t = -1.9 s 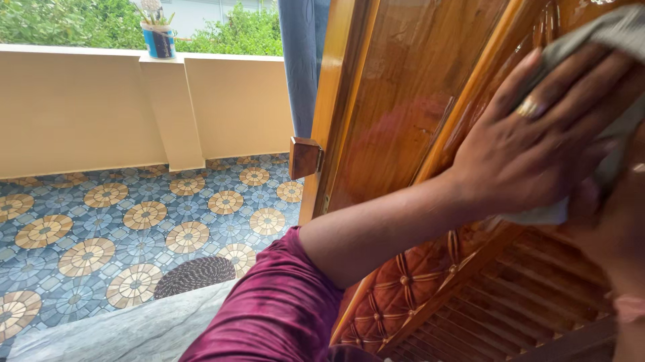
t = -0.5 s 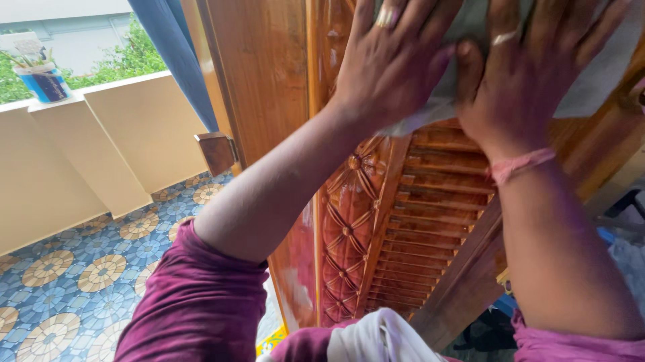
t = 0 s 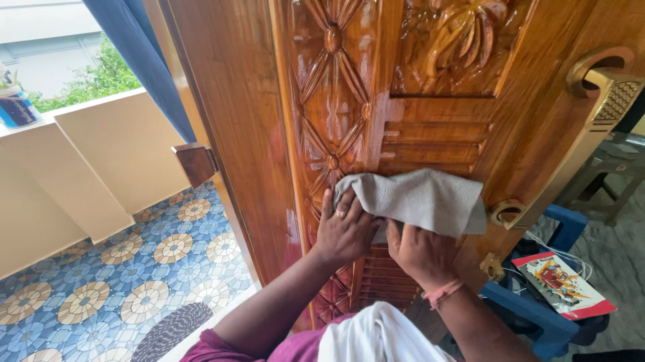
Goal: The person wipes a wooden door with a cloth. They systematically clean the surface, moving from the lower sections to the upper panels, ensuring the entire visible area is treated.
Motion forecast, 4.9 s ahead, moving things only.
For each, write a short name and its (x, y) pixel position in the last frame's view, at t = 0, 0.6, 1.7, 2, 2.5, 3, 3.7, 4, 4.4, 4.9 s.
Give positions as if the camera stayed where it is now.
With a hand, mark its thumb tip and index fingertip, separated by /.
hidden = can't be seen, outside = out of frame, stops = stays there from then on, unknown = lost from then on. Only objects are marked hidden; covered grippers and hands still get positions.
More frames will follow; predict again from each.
grey ribbed cloth: (411, 202) (368, 163) (430, 143) (390, 221) (382, 185) (451, 200) (340, 203) (403, 192) (340, 171) (355, 150)
left hand: (382, 223)/(378, 200) (371, 176)/(361, 148) (399, 165)/(402, 127) (370, 235)/(366, 220) (371, 196)/(361, 178) (346, 293)/(345, 265) (323, 282)/(326, 268) (321, 291)/(326, 280) (336, 290)/(335, 277) (343, 213)/(329, 186)
right hand: (391, 221)/(407, 200) (382, 174)/(393, 152) (407, 166)/(433, 137) (378, 236)/(397, 211) (374, 205)/(377, 180) (424, 206)/(458, 180) (331, 208)/(337, 187) (388, 193)/(415, 160) (319, 183)/(334, 148) (340, 167)/(360, 139)

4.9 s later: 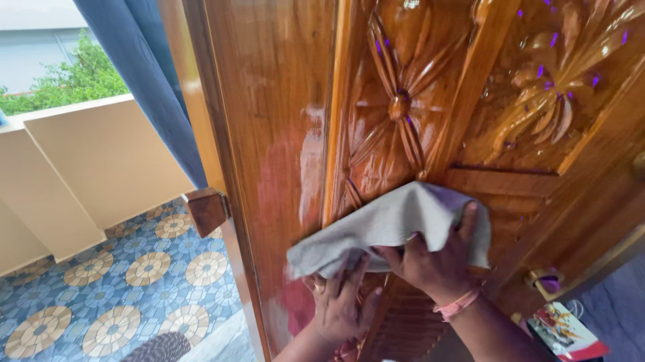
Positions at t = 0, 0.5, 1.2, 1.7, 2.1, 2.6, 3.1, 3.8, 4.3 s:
grey ribbed cloth: (393, 227) (419, 268) (407, 281) (461, 224) (405, 244) (387, 258) (413, 201) (442, 143) (436, 202)
left hand: (376, 294)/(363, 264) (361, 306)/(352, 284) (358, 301)/(346, 272) (355, 306)/(342, 281) (350, 307)/(344, 281) (386, 302)/(382, 279) (419, 226)/(414, 204) (460, 186)/(446, 153) (438, 211)/(432, 188)
right hand: (378, 246)/(402, 218) (409, 274)/(441, 237) (400, 288)/(423, 264) (432, 231)/(462, 198) (384, 262)/(392, 224) (379, 275)/(387, 241) (425, 227)/(445, 193) (457, 194)/(481, 161) (457, 219)/(482, 190)

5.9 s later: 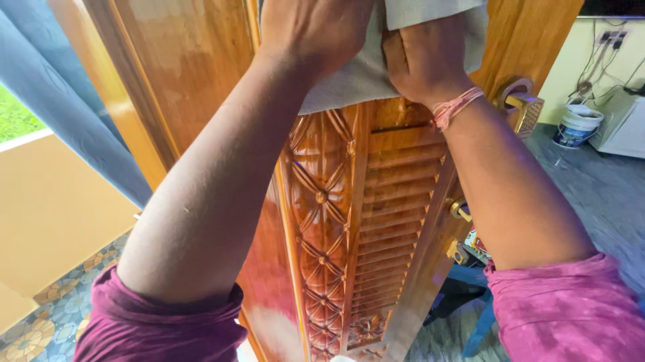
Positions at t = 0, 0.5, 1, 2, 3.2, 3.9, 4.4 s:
grey ribbed cloth: (375, 50) (340, 91) (334, 96) (338, 260) (394, 197) (405, 186) (409, 179)
right hand: (395, 33)/(389, 5) (355, 90)/(361, 57) (338, 78)/(364, 20) (343, 272)/(344, 248) (387, 217)/(413, 190) (406, 201)/(432, 166) (412, 205)/(430, 174)

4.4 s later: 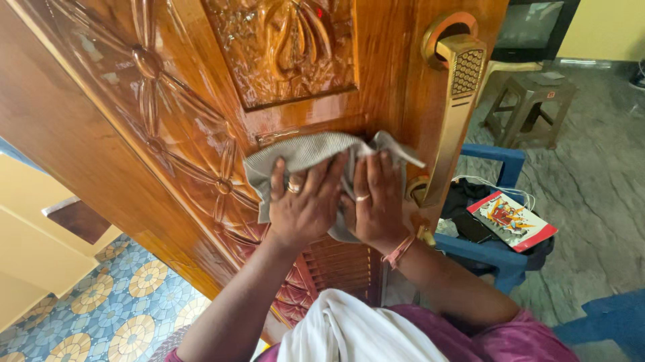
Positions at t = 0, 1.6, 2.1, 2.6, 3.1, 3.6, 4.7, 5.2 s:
grey ribbed cloth: (333, 166) (316, 147) (278, 120) (232, 88) (268, 233) (300, 135) (265, 171) (233, 224)
left hand: (338, 181)/(340, 148) (310, 167)/(283, 117) unknown
right hand: (343, 194)/(360, 158) (318, 187)/(333, 137) unknown

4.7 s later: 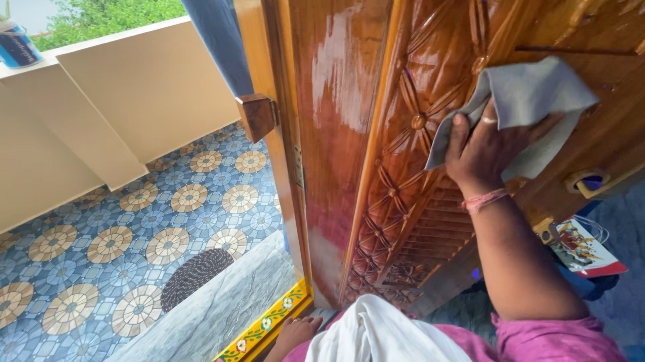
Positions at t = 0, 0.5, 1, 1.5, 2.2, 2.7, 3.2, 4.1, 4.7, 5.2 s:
grey ribbed cloth: (514, 113) (393, 163) (551, 66) (478, 171) (440, 192) (401, 201) (523, 91) (446, 105) (505, 36) (401, 149)
left hand: (319, 329)/(320, 318) (325, 334)/(324, 319) (328, 334)/(328, 321) (328, 335)/(328, 319) (324, 330)/(338, 315) (319, 333)/(335, 318) (322, 330)/(335, 317) (323, 339)/(334, 329) (321, 332)/(329, 322) (408, 218)/(411, 178)
right hand: (458, 111)/(512, 71) (365, 178)/(365, 152) (480, 79)/(528, 26) (444, 181)/(454, 149) (415, 200)/(418, 182) (390, 210)/(391, 200) (451, 115)/(500, 73) (406, 143)/(420, 109) (451, 26)/outside (389, 184)/(378, 151)

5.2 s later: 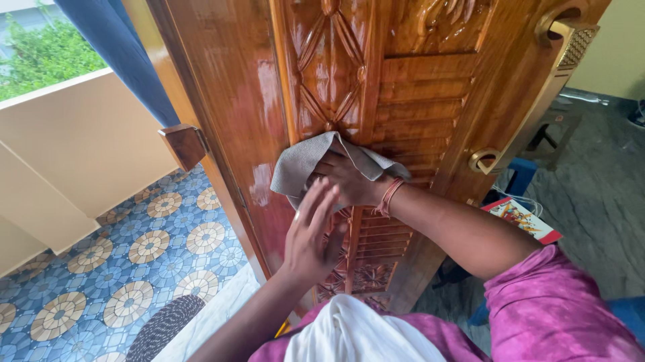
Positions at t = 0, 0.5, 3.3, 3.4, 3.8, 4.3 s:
grey ribbed cloth: (328, 169) (400, 115) hidden outside (541, 5) (481, 65)
left hand: (336, 232)/(332, 195) (417, 98)/(406, 55) unknown
right hand: (322, 203)/(307, 174) (421, 142)/(416, 104) (521, 141)/(582, 114) (503, 146)/(562, 112) (523, 46)/outside (462, 117)/(491, 67)

